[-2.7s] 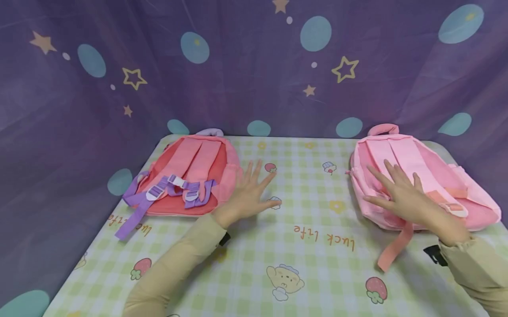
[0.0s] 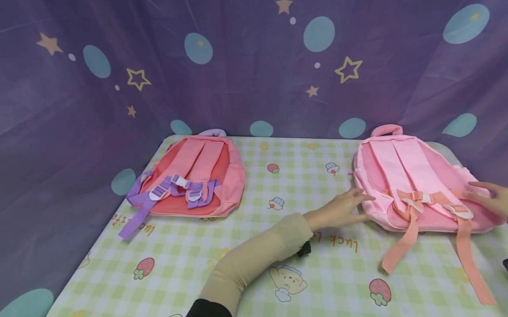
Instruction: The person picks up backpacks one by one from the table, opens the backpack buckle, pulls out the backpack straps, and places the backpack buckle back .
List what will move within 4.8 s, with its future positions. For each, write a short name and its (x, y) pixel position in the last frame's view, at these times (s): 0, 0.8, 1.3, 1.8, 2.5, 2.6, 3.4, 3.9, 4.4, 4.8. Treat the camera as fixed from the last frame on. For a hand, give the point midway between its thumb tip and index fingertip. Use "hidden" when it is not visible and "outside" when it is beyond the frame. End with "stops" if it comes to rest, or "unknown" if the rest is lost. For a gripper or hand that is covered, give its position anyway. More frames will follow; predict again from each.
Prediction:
light pink backpack: (418, 184) (417, 185) (414, 185) (407, 186) (386, 186) (381, 186) (359, 186) (342, 185) (328, 184) (318, 183)
left hand: (369, 208) (371, 211) (370, 214) (362, 215) (342, 215) (337, 215) (314, 214) (296, 213) (279, 212) (268, 210)

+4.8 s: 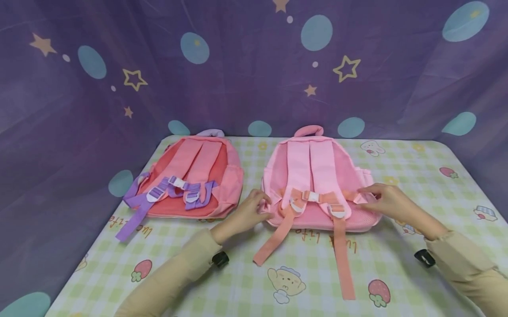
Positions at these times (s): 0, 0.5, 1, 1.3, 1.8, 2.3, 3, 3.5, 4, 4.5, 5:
light pink backpack: (316, 183) (306, 183) stops
left hand: (266, 211) (257, 209) (253, 207) (254, 199) (273, 192) (287, 189) (288, 193) (289, 195) (289, 195) (288, 192) (289, 189)
right hand: (352, 199) (341, 198) (338, 198) (339, 191) (319, 191) (304, 193) (298, 196) (296, 199) (297, 198) (297, 194) (296, 191)

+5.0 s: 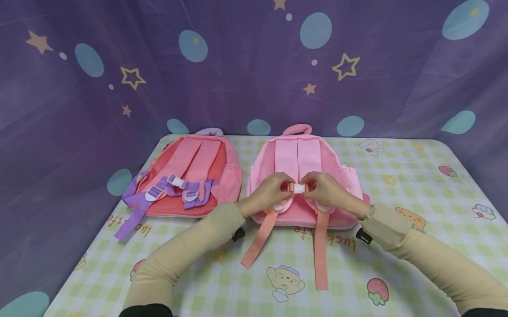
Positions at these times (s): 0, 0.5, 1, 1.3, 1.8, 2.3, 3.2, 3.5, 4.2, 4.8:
left hand: (288, 188) (288, 187) (288, 186) (286, 185) (284, 185) (280, 182) (273, 174) (273, 173) (276, 175) (278, 177)
right hand: (296, 190) (294, 189) (299, 188) (303, 189) (310, 188) (309, 191) (305, 196) (306, 196) (306, 184) (298, 181)

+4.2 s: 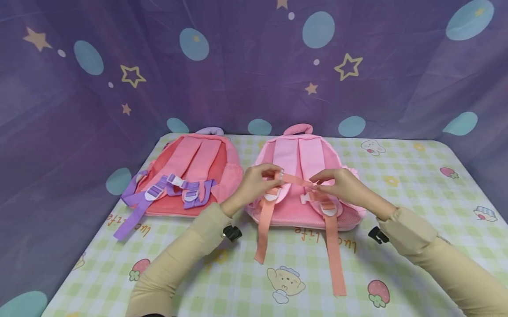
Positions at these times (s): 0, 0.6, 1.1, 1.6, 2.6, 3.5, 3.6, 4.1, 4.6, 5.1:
right hand: (307, 185) (299, 182) (293, 182) (294, 182) (290, 180) (299, 182) (299, 182) (296, 181) (292, 181) (292, 181)

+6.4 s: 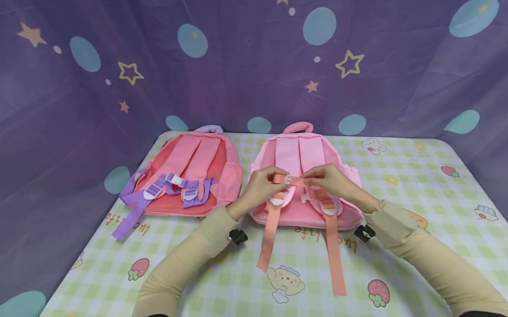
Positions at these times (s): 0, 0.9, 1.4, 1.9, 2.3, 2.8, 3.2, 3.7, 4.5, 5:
right hand: (297, 179) (296, 178) (293, 178) stops

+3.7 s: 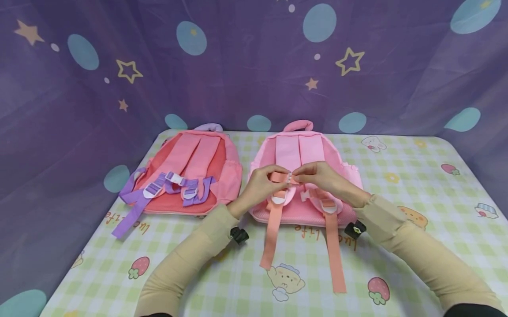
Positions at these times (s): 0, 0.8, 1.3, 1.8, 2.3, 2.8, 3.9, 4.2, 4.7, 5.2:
left hand: (285, 178) (284, 180) (283, 178) (284, 181) (284, 182) (284, 183) (279, 186) (278, 187) (282, 191) (286, 194)
right hand: (287, 177) (290, 179) (290, 179) (290, 182) (292, 183) (293, 183) (294, 182) (294, 181) (294, 182) (296, 185)

